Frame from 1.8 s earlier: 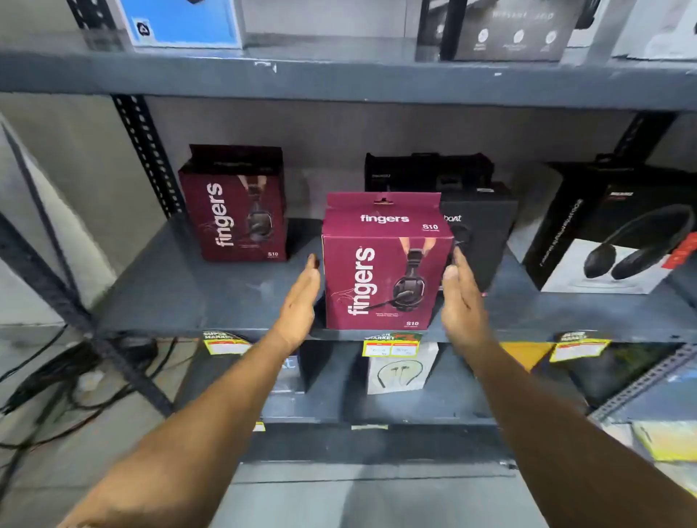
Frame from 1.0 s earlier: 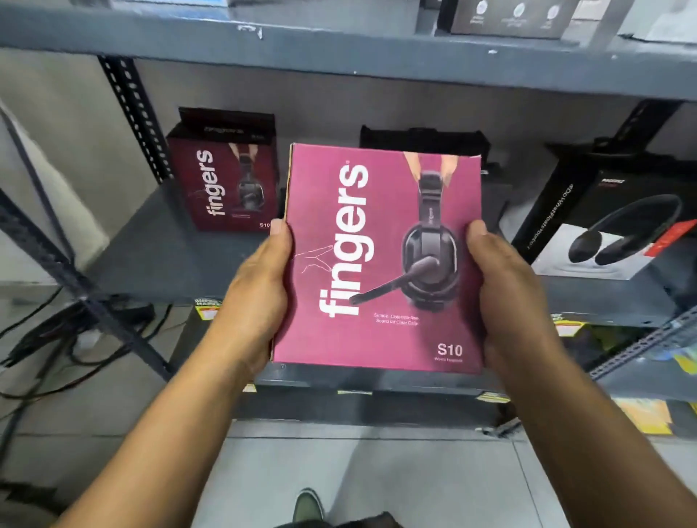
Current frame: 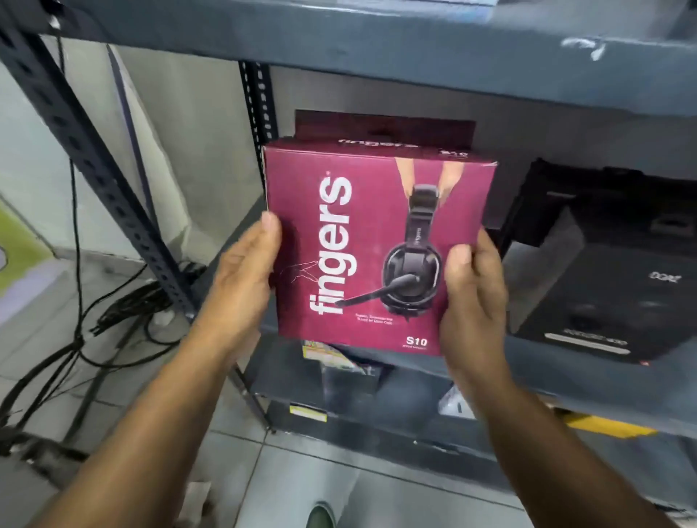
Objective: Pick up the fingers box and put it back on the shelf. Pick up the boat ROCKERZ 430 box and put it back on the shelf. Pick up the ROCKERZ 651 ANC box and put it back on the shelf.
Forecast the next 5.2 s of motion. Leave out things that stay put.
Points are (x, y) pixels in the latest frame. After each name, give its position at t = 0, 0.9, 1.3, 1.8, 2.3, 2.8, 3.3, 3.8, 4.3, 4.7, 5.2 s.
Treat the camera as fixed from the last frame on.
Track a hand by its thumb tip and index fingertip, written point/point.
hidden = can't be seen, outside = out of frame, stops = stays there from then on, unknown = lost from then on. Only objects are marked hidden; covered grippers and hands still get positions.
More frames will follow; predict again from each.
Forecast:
maroon fingers S10 headset box: (372, 250) (353, 236) (346, 225) stops
dark grey boAt Rockerz 430 box: (621, 285) (621, 285) (621, 285) (621, 285) (635, 309) outside outside (521, 304) (431, 285) (412, 281) (412, 281)
left hand: (276, 212)/(313, 209) (328, 265)/(320, 239) (341, 284)/(292, 245) (552, 296)/(516, 261) (654, 326)/(623, 265) outside outside (498, 338)/(498, 285) (383, 294)/(354, 265) (395, 329)/(341, 299) outside
right hand: (451, 248)/(452, 219) (366, 283)/(374, 252) (408, 288)/(446, 244) (688, 301)/outside outside outside outside (662, 325)/(646, 280) (493, 292)/(488, 264) (507, 312)/(519, 266) outside

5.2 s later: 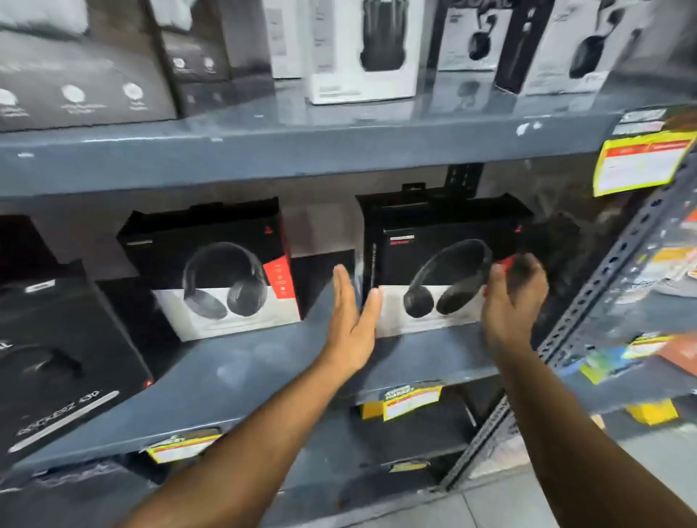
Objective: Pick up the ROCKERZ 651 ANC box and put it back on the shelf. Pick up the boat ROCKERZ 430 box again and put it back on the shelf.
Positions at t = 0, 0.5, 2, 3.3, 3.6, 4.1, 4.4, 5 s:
dark grey boAt Rockerz 430 box: (54, 365) (54, 365) (54, 365) (44, 372) (28, 390) (236, 377) (345, 370) (454, 291)
black, white and red Rockerz 651 ANC box: (449, 270) (436, 288) (251, 302) (217, 297) stops
left hand: (370, 291)/(339, 268) (384, 321)/(357, 282) (186, 345)/(160, 296) outside outside unknown
right hand: (496, 269)/(518, 262) (497, 288)/(507, 260) (293, 324)/(299, 274) (78, 390)/(107, 319) (108, 356)/(138, 290) unknown

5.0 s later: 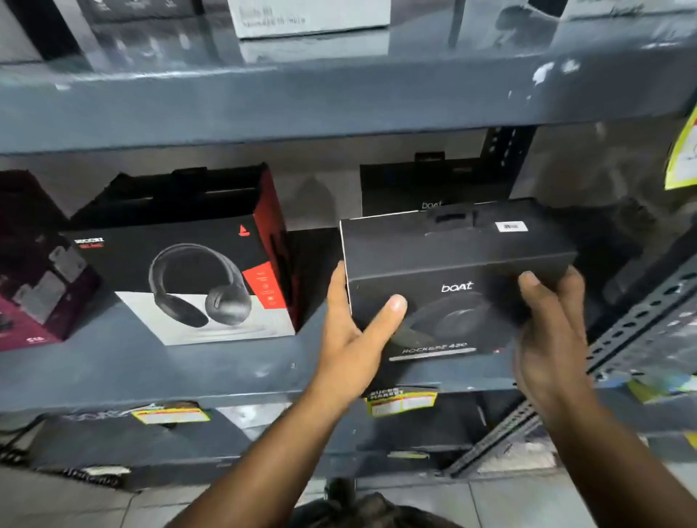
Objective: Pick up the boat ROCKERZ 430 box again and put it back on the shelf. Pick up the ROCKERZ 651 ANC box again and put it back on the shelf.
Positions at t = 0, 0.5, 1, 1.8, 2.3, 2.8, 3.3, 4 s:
dark grey boAt Rockerz 430 box: (452, 294) (442, 275) (447, 270) (457, 272) stops
black, white and red Rockerz 651 ANC box: (187, 272) (187, 272) (187, 272) (187, 272) (187, 272) (203, 277) (207, 276) (224, 275)
left hand: (395, 306)/(361, 268) (397, 306)/(347, 259) (407, 301)/(374, 272) (380, 295)/(348, 261) (139, 326)/(123, 310) (188, 318)/(182, 302) (183, 326)/(186, 304) (185, 331)/(188, 303)
right hand: (523, 283)/(532, 256) (545, 254)/(506, 238) (531, 236)/(499, 240) (547, 257)/(523, 246) (306, 265)/(318, 254) (295, 264)/(280, 263) (295, 265)/(279, 276) (314, 274)/(316, 275)

